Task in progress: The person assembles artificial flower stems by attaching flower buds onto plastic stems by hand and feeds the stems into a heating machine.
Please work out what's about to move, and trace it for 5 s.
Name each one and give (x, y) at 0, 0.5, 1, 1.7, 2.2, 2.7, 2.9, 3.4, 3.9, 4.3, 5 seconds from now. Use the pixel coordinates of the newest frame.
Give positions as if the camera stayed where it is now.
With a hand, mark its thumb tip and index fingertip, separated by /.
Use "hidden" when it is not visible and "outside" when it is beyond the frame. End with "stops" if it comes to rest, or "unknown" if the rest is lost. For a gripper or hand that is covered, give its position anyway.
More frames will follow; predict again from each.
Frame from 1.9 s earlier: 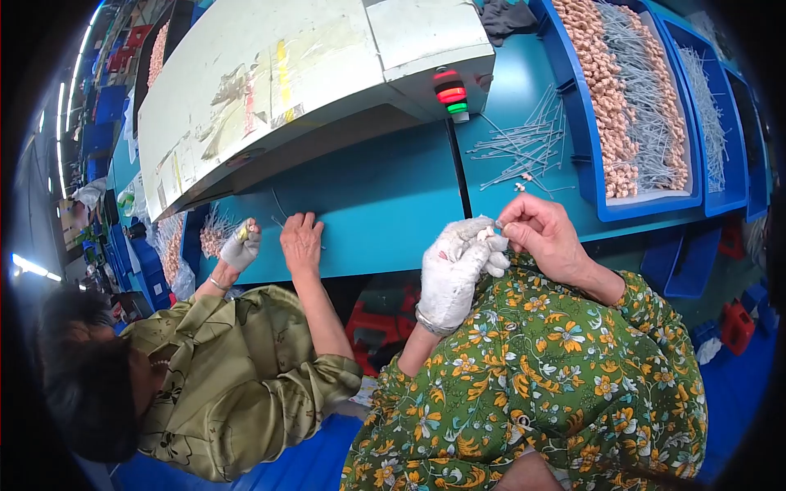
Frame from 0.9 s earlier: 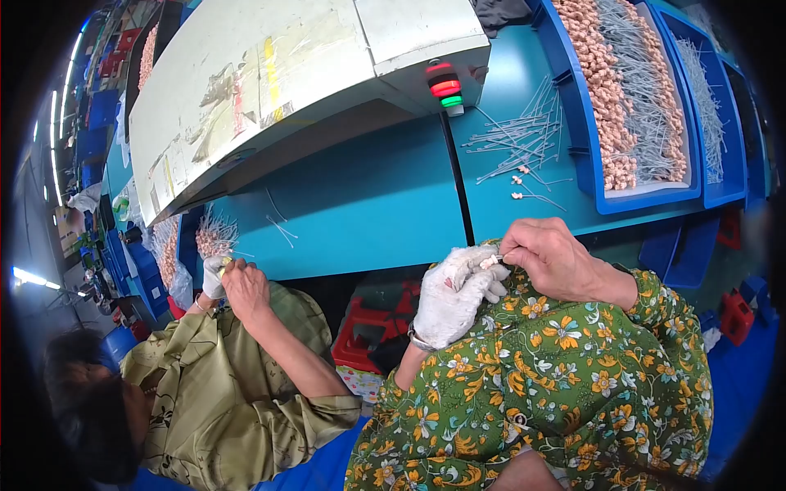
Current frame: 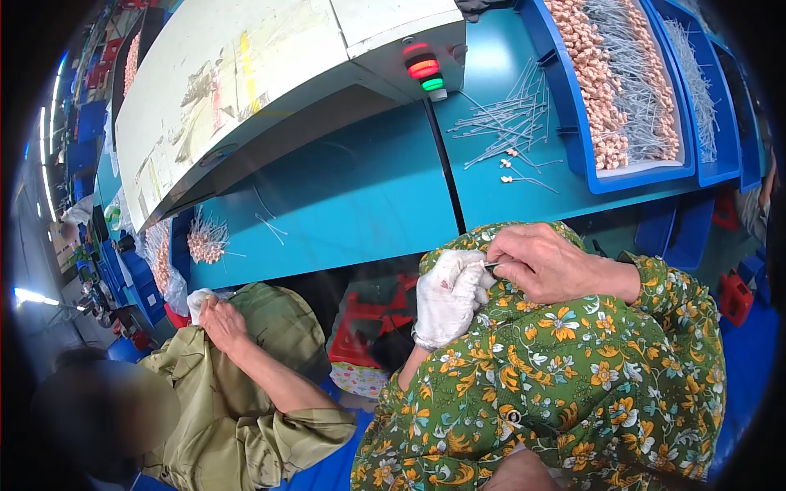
plastic stem with peach bud: (489, 265) (490, 266) (488, 261) (520, 180) hidden hidden hidden hidden hidden hidden hidden
small bunch of budded stems: (515, 168) (515, 168) (515, 168) (515, 168) (511, 165) (511, 160) (516, 153) (508, 157) (511, 151) (511, 147) (537, 137)
left hand: (475, 264)/(480, 261) (484, 270)/(487, 269) (474, 262)/(479, 258) (505, 216)/(489, 190) (507, 194)/(496, 171) (505, 187)/(497, 165) (504, 187)/(496, 165) (490, 173)/(491, 155) (476, 186)/(475, 178) (419, 170)/(420, 161) (331, 109)/(327, 105)
right hand: (502, 265)/(505, 262) (508, 270)/(515, 270) (506, 261)/(510, 262) (531, 189)/(528, 176) (524, 182)/(524, 174) (529, 178)/(528, 172) (532, 169)/(533, 165) (511, 177)/(506, 184) (515, 166)/(523, 159) (521, 154)/(530, 151) (545, 143)/(553, 142)

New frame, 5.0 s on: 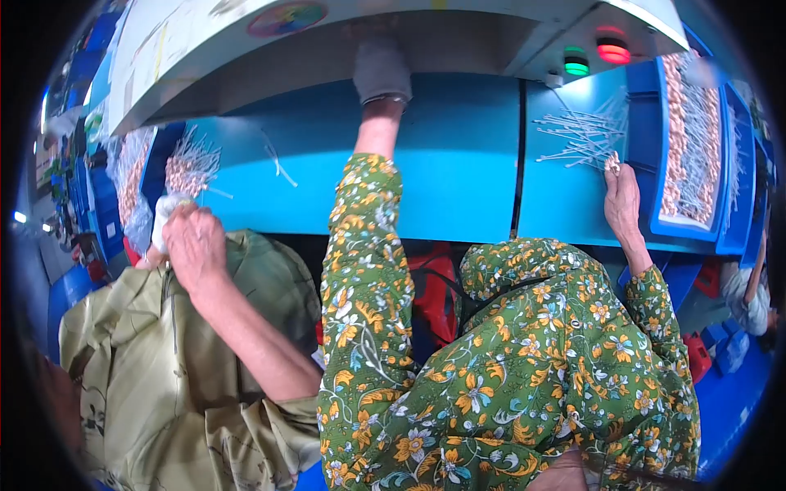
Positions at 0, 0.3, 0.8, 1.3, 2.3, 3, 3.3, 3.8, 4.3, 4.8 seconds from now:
small bunch of budded stems: (613, 163) (614, 162) (648, 172) (705, 192) hidden hidden hidden hidden hidden hidden
thin grey plastic stem: hidden hidden hidden hidden hidden (605, 191) (609, 214) (627, 221) (594, 237) (596, 244)
peach flower bud: hidden hidden hidden hidden hidden (573, 193) (592, 206) (590, 223) (586, 234) (582, 246)
left hand: (397, 51)/(391, 46) (366, 58)/(362, 55) (380, 65)/(383, 61) (467, 116)/(469, 107) (535, 196)/(531, 182) (574, 194)/(565, 174) (594, 208)/(585, 186) (588, 227)/(583, 205) (581, 240)/(571, 217) (586, 253)/(578, 224)
right hand: (610, 169)/(614, 170) (609, 168)/(607, 173) (637, 173)/(632, 179) (697, 180)/(697, 180) (588, 165)/(594, 161) (626, 210)/(621, 201) (629, 224)/(629, 218) (636, 233)/(636, 224) (596, 241)/(597, 238) (620, 245)/(618, 241)

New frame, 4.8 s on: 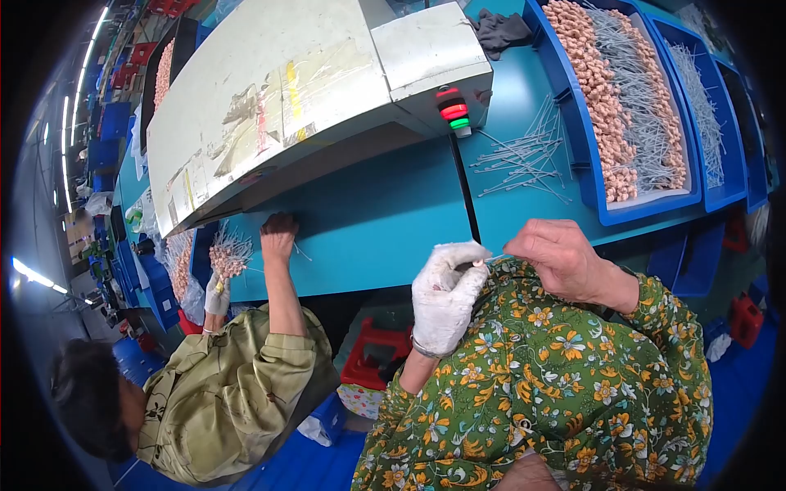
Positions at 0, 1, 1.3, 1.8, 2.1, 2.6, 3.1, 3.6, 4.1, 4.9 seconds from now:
thin grey plastic stem: (496, 258) (503, 268) (503, 281) (513, 296) (513, 291) (514, 282) (514, 274) (512, 281) (509, 287) (507, 288)
peach flower bud: (479, 263) (489, 272) hidden hidden hidden hidden hidden hidden (503, 290) (501, 291)
left hand: (484, 268)/(471, 246) (483, 275)/(477, 265) (488, 287)/(486, 278) (506, 301)/(502, 298) (503, 292)/(502, 286) (504, 285)/(504, 286) (498, 281)/(498, 266) (497, 290)/(502, 275) (495, 294)/(494, 277) (497, 299)/(495, 289)
right hand: (529, 252)/(514, 250) (532, 270)/(519, 265) (536, 283)/(524, 275) (537, 295)/(540, 296) (531, 294)/(537, 295) (529, 288)/(535, 289) (523, 276)/(528, 278) (522, 282)/(527, 286) (517, 289)/(523, 291) (510, 293)/(520, 298)

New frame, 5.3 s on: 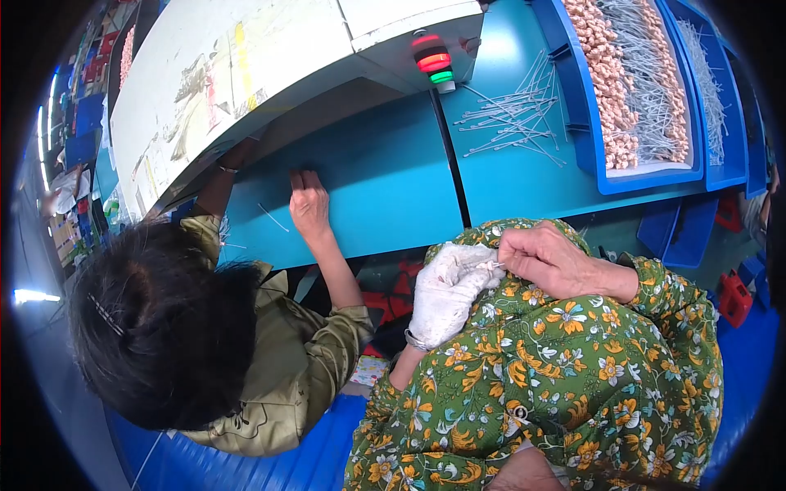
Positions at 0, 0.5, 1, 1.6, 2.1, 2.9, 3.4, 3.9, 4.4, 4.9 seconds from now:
thin grey plastic stem: (497, 264) (496, 268) (496, 269) (497, 271) (499, 276) (489, 269) (489, 260) (490, 251) (521, 191) (528, 185)
peach flower bud: (490, 265) hidden hidden hidden hidden hidden hidden hidden hidden (501, 184)
left hand: (484, 270)/(484, 253) (484, 271)/(479, 261) (491, 281)/(482, 278) (483, 270)/(480, 260) (487, 276)/(488, 271) (478, 273)/(479, 268) (487, 271)/(486, 269) (478, 254)/(477, 250) (496, 192)/(496, 187) (453, 183)/(446, 163)
right hand: (509, 259)/(515, 265) (507, 267)/(515, 266) (519, 278)/(520, 277) (510, 270)/(516, 268) (510, 271)/(514, 274) (503, 270)/(510, 275) (502, 271)/(511, 276) (507, 254)/(508, 263) (533, 150)/(534, 145) (538, 133)/(536, 130)

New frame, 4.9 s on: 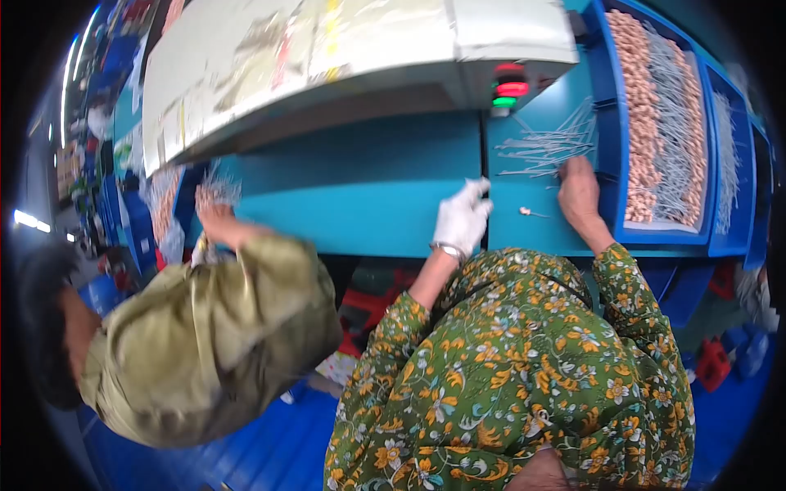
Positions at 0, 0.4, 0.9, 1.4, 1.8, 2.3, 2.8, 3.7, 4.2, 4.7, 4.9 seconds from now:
plastic stem with peach bud: hidden hidden hidden hidden (488, 220) (494, 233) (505, 252) (514, 274) (526, 221) (532, 213) (532, 213)
left hand: (487, 203)/(484, 182) (387, 102)/(383, 96) (368, 69)/(359, 65) (426, 134)/(427, 130) (478, 222)/(481, 214) (487, 240)/(483, 230) (497, 253)/(488, 236) (506, 271)/(501, 267) (512, 237)/(511, 221) (420, 156)/(415, 148) (366, 104)/(361, 100)
right hand: (569, 173)/(568, 170) (567, 167)/(566, 162) (551, 189)/(551, 187) (525, 198)/(524, 197) (498, 218)/(495, 211) (502, 237)/(502, 234) (519, 253)/(519, 251) (532, 277)/(533, 275) (537, 225)/(538, 224) (560, 187)/(560, 179) (562, 186)/(564, 182)

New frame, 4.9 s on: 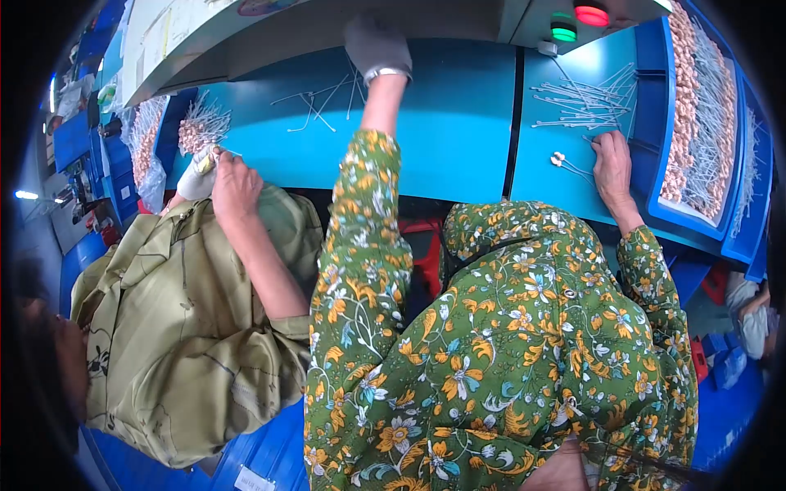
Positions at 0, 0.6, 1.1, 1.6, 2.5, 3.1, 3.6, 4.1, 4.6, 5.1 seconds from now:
peach flower bud: hidden hidden hidden (512, 118) (586, 163) (621, 172) (641, 178) stops
left hand: (390, 19)/(383, 16) outside (416, 23)/(416, 17) (497, 102)/(507, 107) (563, 160)/(563, 151) (524, 159)/(527, 150) (537, 186)/(533, 177) (568, 179)/(571, 163) (559, 190)/(561, 174) (562, 194)/(559, 173)
right hand: (596, 145)/(599, 141) (603, 154)/(607, 151) (604, 155)/(606, 151) (591, 144)/(598, 141) (595, 166)/(590, 162) (608, 168)/(607, 167) (598, 202)/(598, 200) (592, 199)/(586, 193) (586, 197)/(580, 193) (588, 208)/(583, 203)

